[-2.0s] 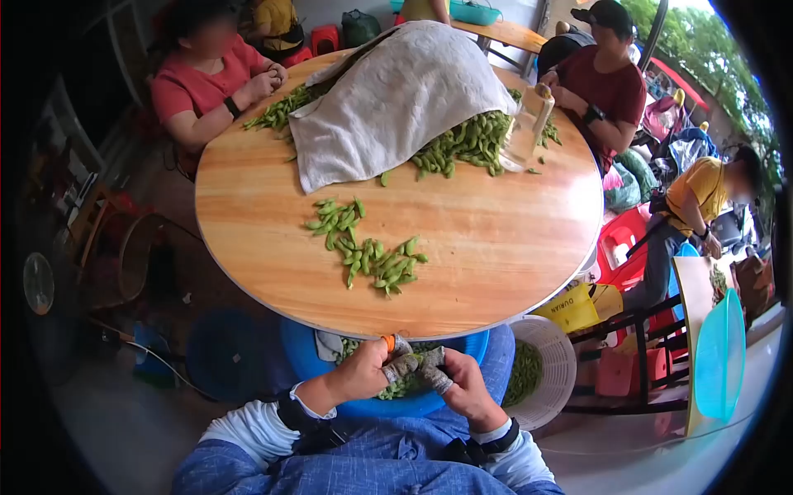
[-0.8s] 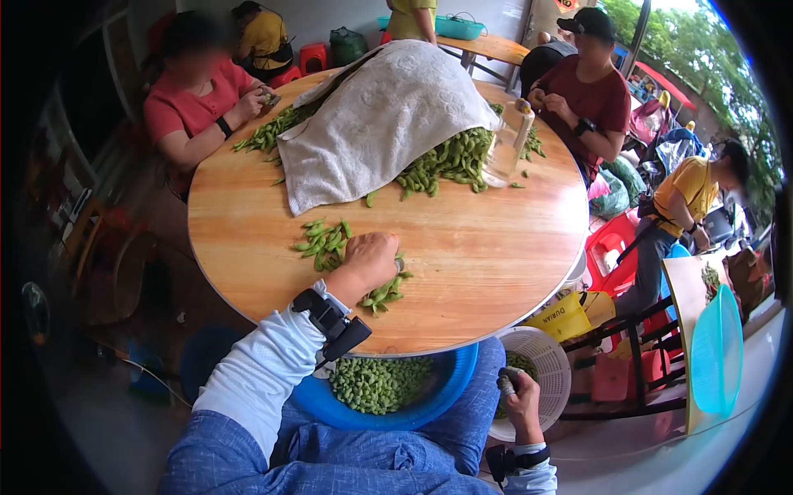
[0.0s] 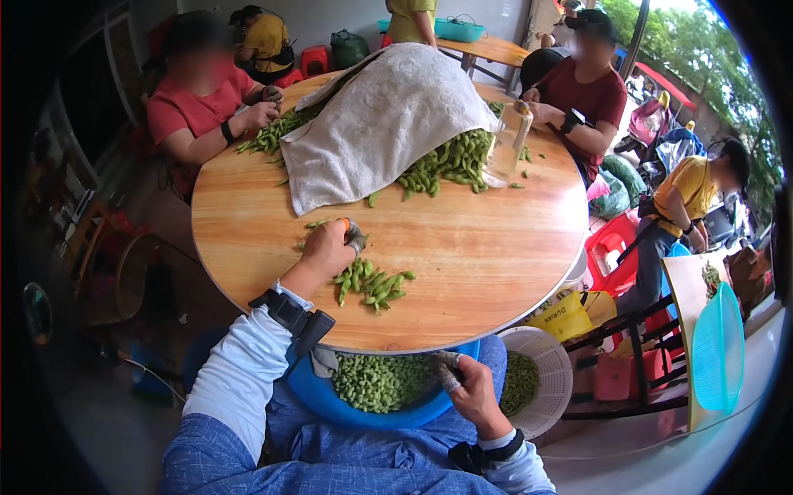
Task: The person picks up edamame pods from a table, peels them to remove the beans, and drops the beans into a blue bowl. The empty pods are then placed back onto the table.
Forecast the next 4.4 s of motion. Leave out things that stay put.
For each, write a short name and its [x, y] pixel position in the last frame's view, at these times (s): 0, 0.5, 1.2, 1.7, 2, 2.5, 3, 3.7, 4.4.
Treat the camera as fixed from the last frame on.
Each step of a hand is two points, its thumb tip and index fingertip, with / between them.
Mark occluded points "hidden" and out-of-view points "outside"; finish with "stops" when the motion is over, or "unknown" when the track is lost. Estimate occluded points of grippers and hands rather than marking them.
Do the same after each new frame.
green edamame pod: [361, 244] [407, 318] [411, 370] [414, 364] [416, 362] [415, 368] [403, 377] [530, 370] hidden
left hand: [358, 240]/[353, 237] [403, 321]/[403, 310] [405, 376]/[410, 383] [387, 386]/[395, 365] [393, 379]/[393, 370] [394, 385]/[393, 379] [396, 373]/[398, 371] [388, 370]/[385, 356] [353, 227]/[353, 229]
right hand: [440, 370]/[436, 358] [438, 352]/[432, 323] [421, 375]/[416, 362] [426, 377]/[415, 367] [425, 374]/[416, 367] [418, 377]/[411, 366] [407, 382]/[405, 374] [530, 371]/[531, 363] [489, 380]/[488, 372]

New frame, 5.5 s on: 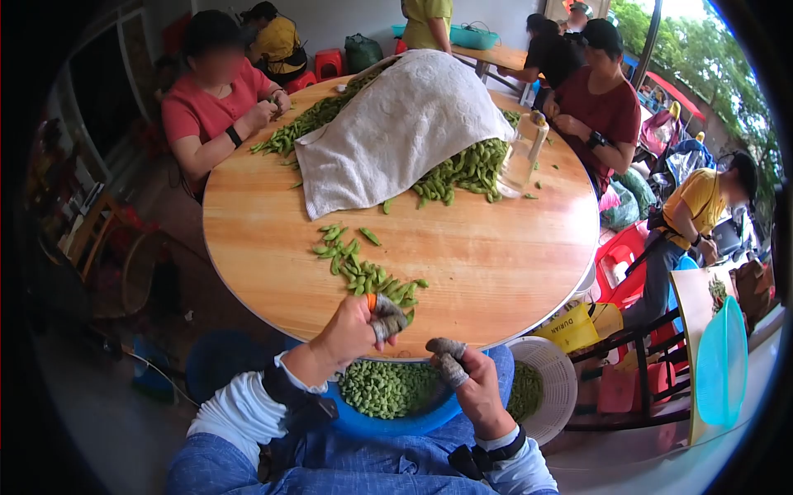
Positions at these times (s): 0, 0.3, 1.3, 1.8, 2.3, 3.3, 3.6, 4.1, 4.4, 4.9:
small handful of green edamame pods: [406, 317] [414, 360] [405, 369] [412, 368] [411, 369] [410, 372] [398, 378] [407, 377] stops
left hand: [403, 318]/[401, 322] [405, 367]/[406, 366] [399, 380]/[401, 371] [384, 388]/[394, 364] [395, 387]/[400, 365] [408, 382]/[417, 374] [397, 380]/[407, 384] [397, 386]/[400, 372] [393, 388]/[397, 373] [391, 392]/[392, 379]
right hand: [440, 363]/[434, 349] [425, 370]/[416, 360] [409, 378]/[403, 366] [419, 375]/[415, 362] [419, 374]/[411, 361] [419, 382]/[413, 367] [409, 390]/[403, 376] [411, 386]/[405, 374] [409, 386]/[406, 375] [416, 382]/[409, 371]

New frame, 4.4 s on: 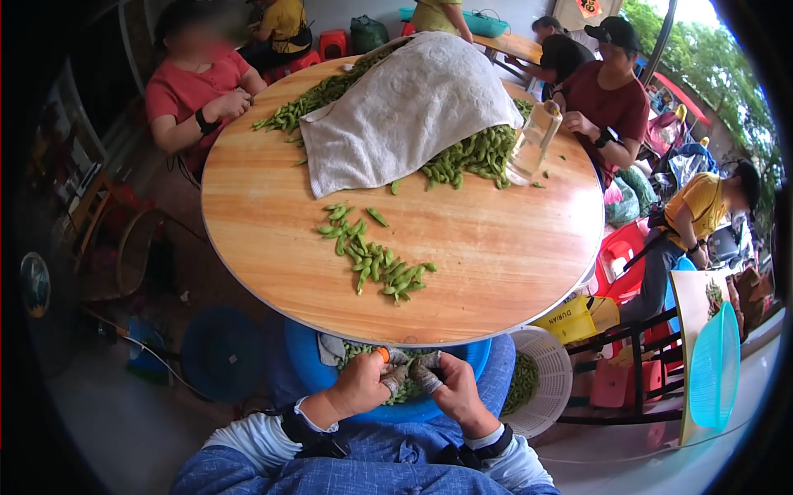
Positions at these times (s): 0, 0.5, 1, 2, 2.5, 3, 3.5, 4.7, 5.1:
left hand: [398, 375]/[403, 359] [397, 379]/[399, 366] [400, 376]/[400, 363] [402, 375]/[405, 362] [411, 368]/[411, 356] [410, 366]/[407, 359] [405, 369]/[408, 357] [393, 393]/[400, 382] outside
right hand: [416, 373]/[413, 362] [423, 369]/[416, 358] [422, 371]/[416, 359] [420, 376]/[413, 366] [419, 373]/[412, 359] [420, 371]/[412, 358] [422, 378]/[415, 361] [555, 352]/[563, 338] [491, 293]/[494, 280]

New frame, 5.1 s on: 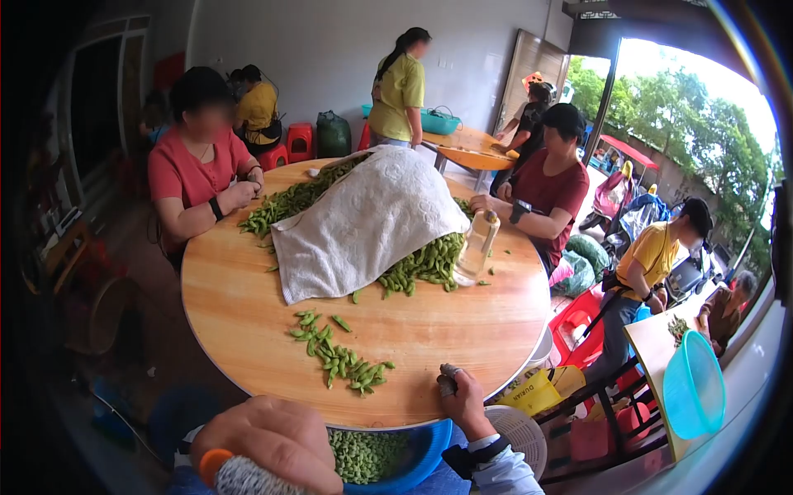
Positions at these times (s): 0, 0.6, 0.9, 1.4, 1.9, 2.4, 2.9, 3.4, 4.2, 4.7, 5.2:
green edamame pod: [341, 323] [341, 323] [341, 323] [346, 315] [383, 428] [394, 433] [513, 420] hidden hidden hidden hidden
green edamame pod: [388, 365] [388, 365] [388, 365] [388, 365] [388, 365] [388, 365] [388, 365] [393, 390] [402, 432] stops
left hand: outside/[317, 492] [275, 467]/[317, 456] [328, 332]/[330, 320] [332, 318]/[337, 312] [381, 429]/[380, 434] [386, 435]/[384, 441] [375, 376]/[376, 369] [394, 357]/[390, 352] [397, 428]/[395, 433] [393, 434]/[395, 437] [380, 450]/[390, 433]
right hand: [443, 381]/[445, 371] [441, 383]/[442, 371] [441, 382]/[442, 371] [441, 383]/[444, 372] [403, 428]/[392, 413] [405, 441]/[395, 433] [531, 433]/[528, 429] [464, 439]/[461, 433] [413, 437]/[404, 430] [409, 439]/[402, 431] [407, 439]/[403, 430]

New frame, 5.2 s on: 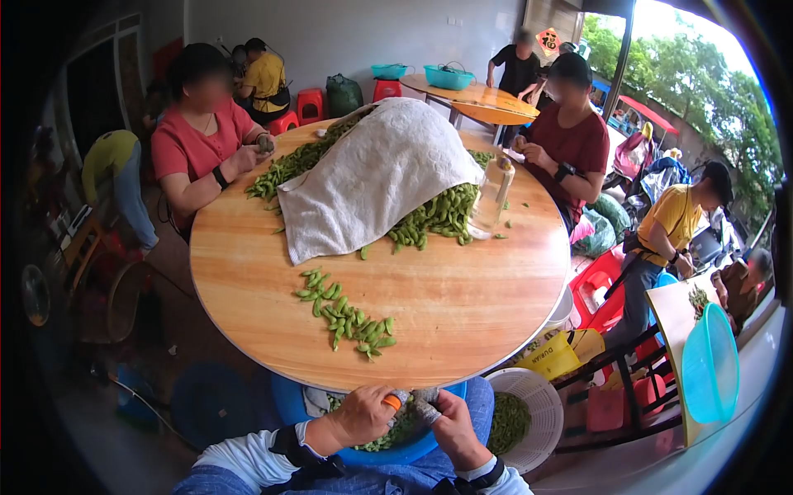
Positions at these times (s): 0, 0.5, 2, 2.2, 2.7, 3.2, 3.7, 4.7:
green edamame pod: hidden hidden hidden hidden [365, 302] [393, 399] stops
left hand: [385, 417]/[395, 399] [386, 415]/[389, 407] [336, 293]/[332, 285] [336, 287]/[332, 281] [362, 312]/[361, 301] [382, 399]/[396, 394] [385, 418]/[384, 422] [384, 416]/[392, 406]
right hand: [413, 406]/[409, 396] [397, 419]/[396, 408] [457, 415]/[456, 407] [453, 415]/[452, 407] [426, 402]/[424, 385] [377, 412]/[367, 397] [414, 418]/[407, 411] [395, 409]/[388, 401]

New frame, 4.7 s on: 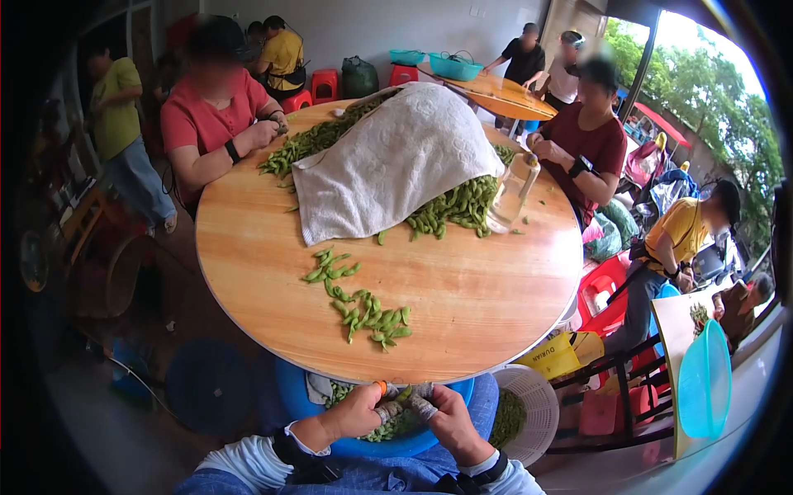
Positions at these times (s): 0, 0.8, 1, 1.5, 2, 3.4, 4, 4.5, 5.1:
left hand: [396, 409]/[404, 399] [393, 416]/[397, 406] [389, 418]/[393, 407] [388, 417]/[391, 408] [392, 413]/[398, 412] [352, 268]/[352, 260] [408, 407]/[408, 402] [405, 400]/[405, 407] [409, 404]/[404, 411]
right hand: [411, 403]/[403, 394] [411, 410]/[401, 402] [408, 412]/[400, 403] [412, 411]/[403, 402] [406, 414]/[399, 407] [487, 409]/[486, 403] [419, 404]/[413, 389] [422, 409]/[414, 398] [421, 410]/[412, 399]

